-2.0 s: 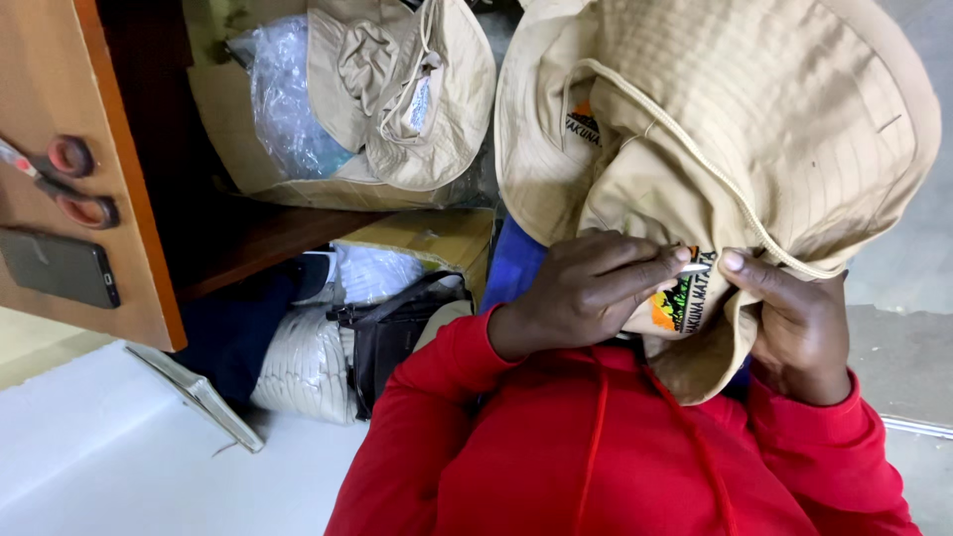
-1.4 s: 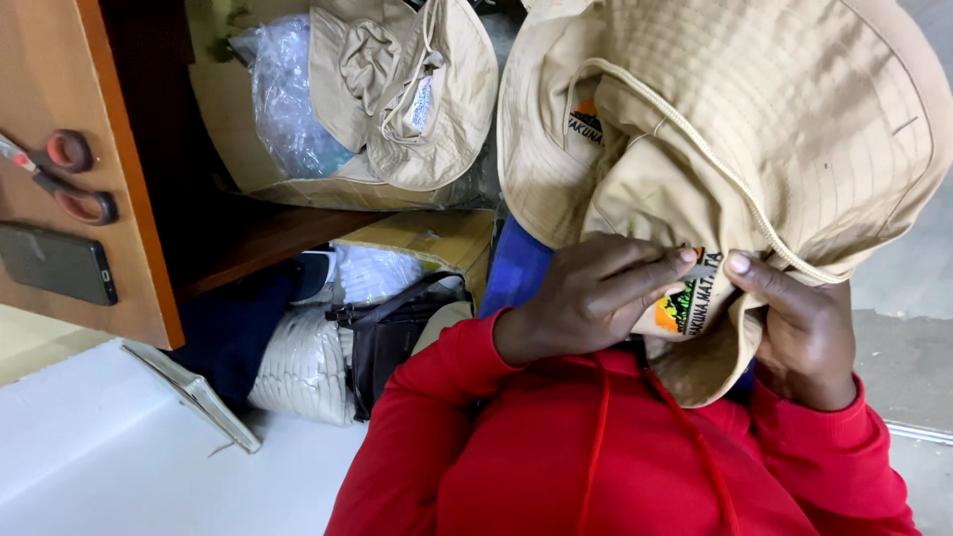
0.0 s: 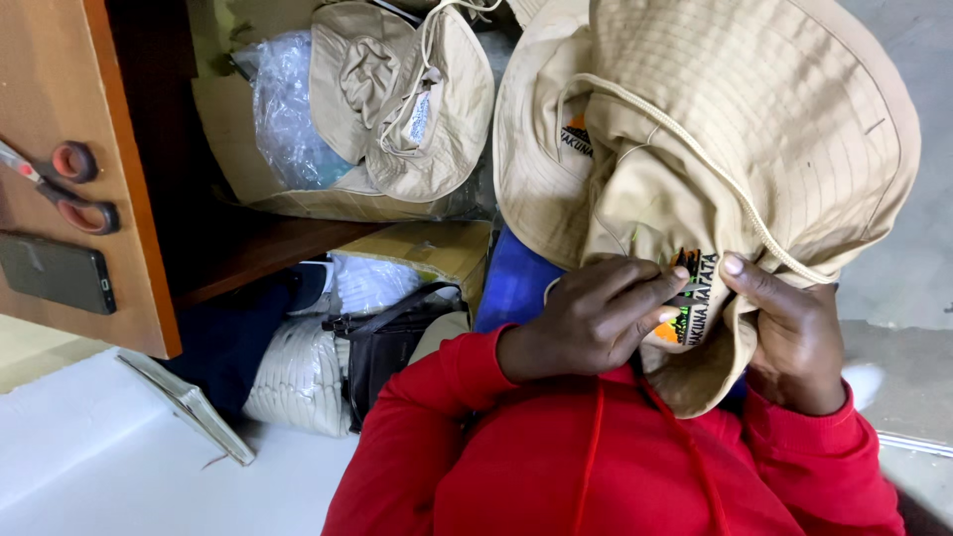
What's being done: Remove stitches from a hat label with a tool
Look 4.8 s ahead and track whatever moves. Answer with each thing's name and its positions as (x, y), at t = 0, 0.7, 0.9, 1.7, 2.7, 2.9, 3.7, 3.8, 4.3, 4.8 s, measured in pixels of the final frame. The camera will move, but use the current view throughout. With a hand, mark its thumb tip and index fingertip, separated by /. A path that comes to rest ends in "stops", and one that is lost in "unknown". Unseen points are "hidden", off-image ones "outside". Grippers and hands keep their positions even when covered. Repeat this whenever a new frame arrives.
small metal thread snips: hidden hidden (678, 304) (672, 298) (687, 292) (683, 291) (670, 326) (670, 324) (684, 312) (669, 323)
left hand: (665, 309)/(682, 273) (672, 309)/(686, 276) (671, 312)/(686, 279) (666, 306)/(680, 281) (666, 296)/(679, 280) (663, 299)/(677, 281) (661, 329)/(674, 304) (661, 326)/(677, 303) (661, 311)/(682, 300) (665, 326)/(672, 304)
right hand: (728, 257)/(751, 183) (735, 257)/(760, 180) (727, 262)/(745, 185) (725, 262)/(757, 182) (728, 257)/(752, 186) (722, 257)/(755, 177) (728, 279)/(733, 257) (729, 282)/(730, 259) (731, 283)/(734, 259) (727, 285)/(726, 261)

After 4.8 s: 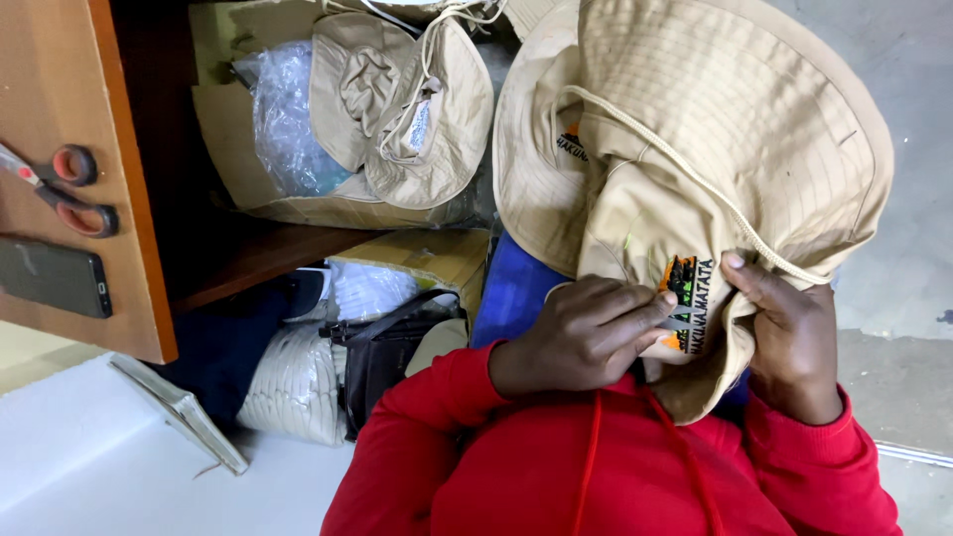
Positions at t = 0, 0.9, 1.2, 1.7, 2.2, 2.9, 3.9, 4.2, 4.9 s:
beige bucket hat with embroidered logo: (721, 189) (726, 188) (726, 188) (724, 185) (728, 189) (726, 191) (837, 194) stops
small metal thread snips: (670, 323) (672, 324) (673, 322) (684, 311) (678, 316) (649, 279) (646, 311) (651, 321) (665, 337)
left hand: (666, 327)/(672, 305) (668, 328)/(676, 302) (665, 325)/(678, 299) (664, 319)/(683, 294) (662, 316)/(682, 295) (659, 297)/(657, 257) (647, 352)/(652, 271) (662, 352)/(662, 300) (670, 349)/(675, 312)
right hand: (726, 288)/(725, 264) (725, 292)/(732, 264) (727, 279)/(732, 256) (723, 286)/(728, 263) (721, 293)/(734, 263) (698, 352)/(693, 344) (734, 292)/(714, 265) (737, 299)/(742, 259) (736, 291)/(780, 242)

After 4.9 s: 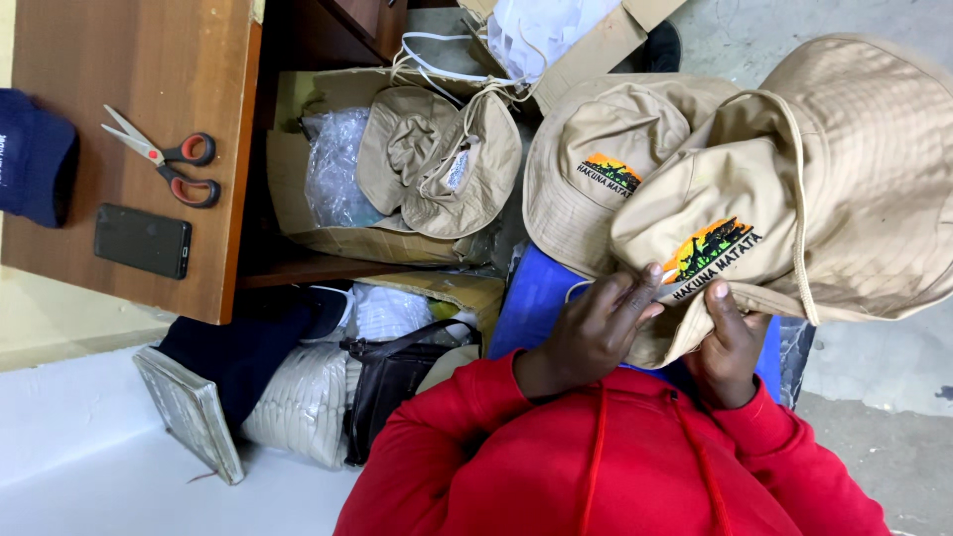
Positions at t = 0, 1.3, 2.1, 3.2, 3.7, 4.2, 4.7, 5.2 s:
beige bucket hat with embroidered logo: (789, 203) (786, 202) (775, 203) (771, 214) (774, 200) (773, 195) (773, 202) (762, 200)
small metal thread snips: (661, 292) (666, 290) (652, 285) hidden hidden (645, 263) (685, 280) hidden
left hand: (665, 304)/(668, 269) (660, 301)/(669, 270) (649, 300)/(648, 261) (661, 386)/(679, 357) (593, 251)/(587, 204) (664, 300)/(648, 220) (663, 288)/(691, 257) (627, 416)/(672, 438)
right hand: (719, 284)/(751, 247) (712, 286)/(747, 251) (714, 295)/(718, 253) (717, 320)/(688, 311) (721, 323)/(691, 313) (695, 313)/(694, 262) (694, 319)/(689, 268) (691, 310)/(690, 278)

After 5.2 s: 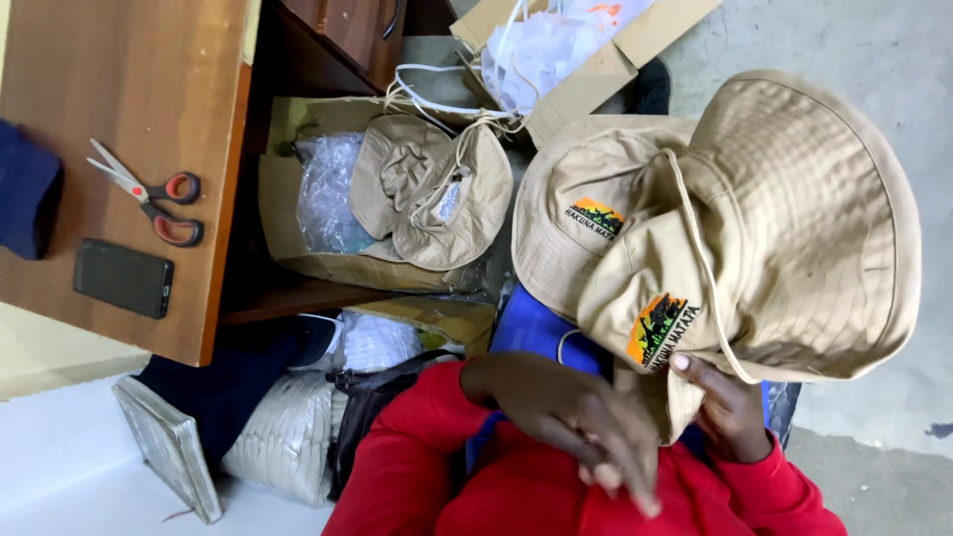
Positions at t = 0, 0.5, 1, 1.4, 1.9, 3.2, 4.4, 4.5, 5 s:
left hand: (606, 484)/(652, 511) (650, 409)/(688, 433) (659, 369)/(688, 359) (631, 331)/(631, 271) (656, 364)/(670, 328) (656, 352)/(675, 325) (652, 358)/(665, 327) stops
right hand: (676, 358)/(675, 325) (707, 412)/(699, 422) (701, 362)/(692, 339) (702, 352)/(695, 315) (715, 338)/(687, 313) (712, 326)/(706, 310) (711, 332)/(709, 309) (712, 328)/(708, 313) (702, 340)/(708, 320)

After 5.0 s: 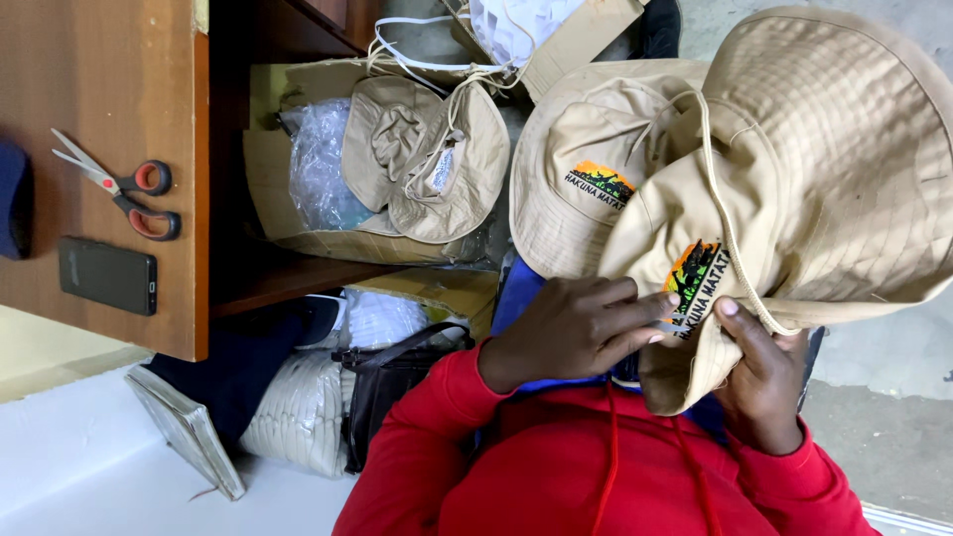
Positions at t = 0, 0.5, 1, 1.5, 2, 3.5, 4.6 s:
beige bucket hat with embroidered logo: (770, 198) (767, 198) (773, 199) (823, 235) (816, 239) (814, 238) (684, 230)
left hand: (659, 333)/(673, 305) (645, 316)/(674, 305) (648, 312)/(684, 301) (669, 356)/(676, 316) (667, 338)/(672, 300) (662, 321)/(662, 293) (569, 237)/(567, 179)
right hand: (717, 314)/(724, 292) (726, 301)/(726, 276) (725, 321)/(722, 307) (806, 334)/(764, 342) (809, 329)/(774, 283) (743, 336)/(753, 308) (708, 254)/(672, 244)

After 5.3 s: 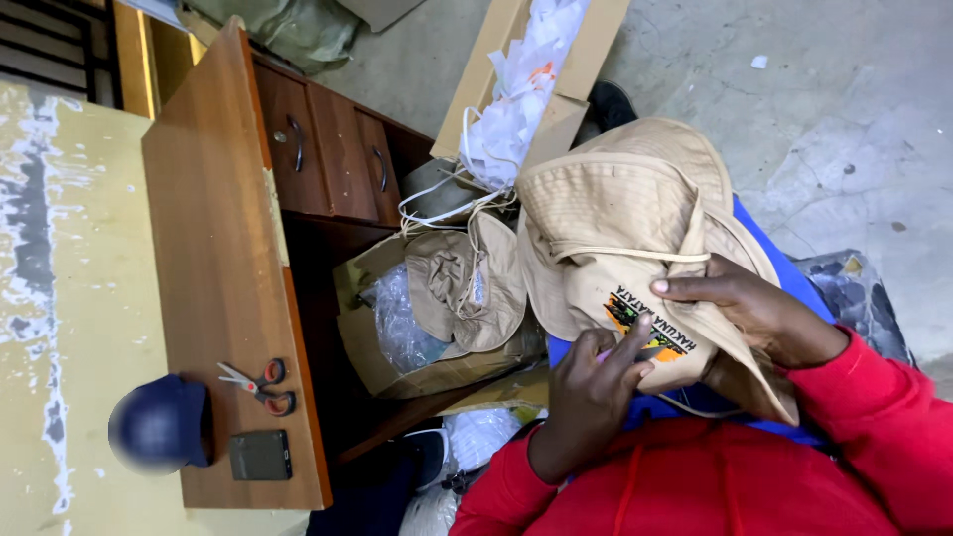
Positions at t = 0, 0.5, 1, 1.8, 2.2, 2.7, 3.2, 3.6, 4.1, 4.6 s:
beige bucket hat with embroidered logo: (648, 272) (638, 267) (635, 264) (637, 262) (661, 254) (663, 255) (659, 260) (656, 261) stops
small metal thread snips: (633, 354) (640, 353) (635, 347) (639, 346) (608, 345) (626, 347) (632, 347) (635, 345) (633, 350) (625, 349)
left hand: (646, 365)/(645, 320) (644, 365)/(643, 332) (637, 364)/(635, 325) (638, 353)/(636, 330) (617, 359)/(610, 329) (628, 364)/(628, 334) (630, 369)/(636, 340) (601, 356)/(636, 334) (630, 360)/(633, 335) (607, 356)/(630, 336)
right hand: (657, 298)/(631, 288) (660, 291)/(640, 286) (661, 285)/(652, 301) (666, 287)/(651, 298) (696, 275)/(666, 277) (697, 274)/(664, 280) (691, 277)/(658, 292) (686, 276)/(654, 284) (672, 324)/(651, 308) (669, 318)/(655, 314)

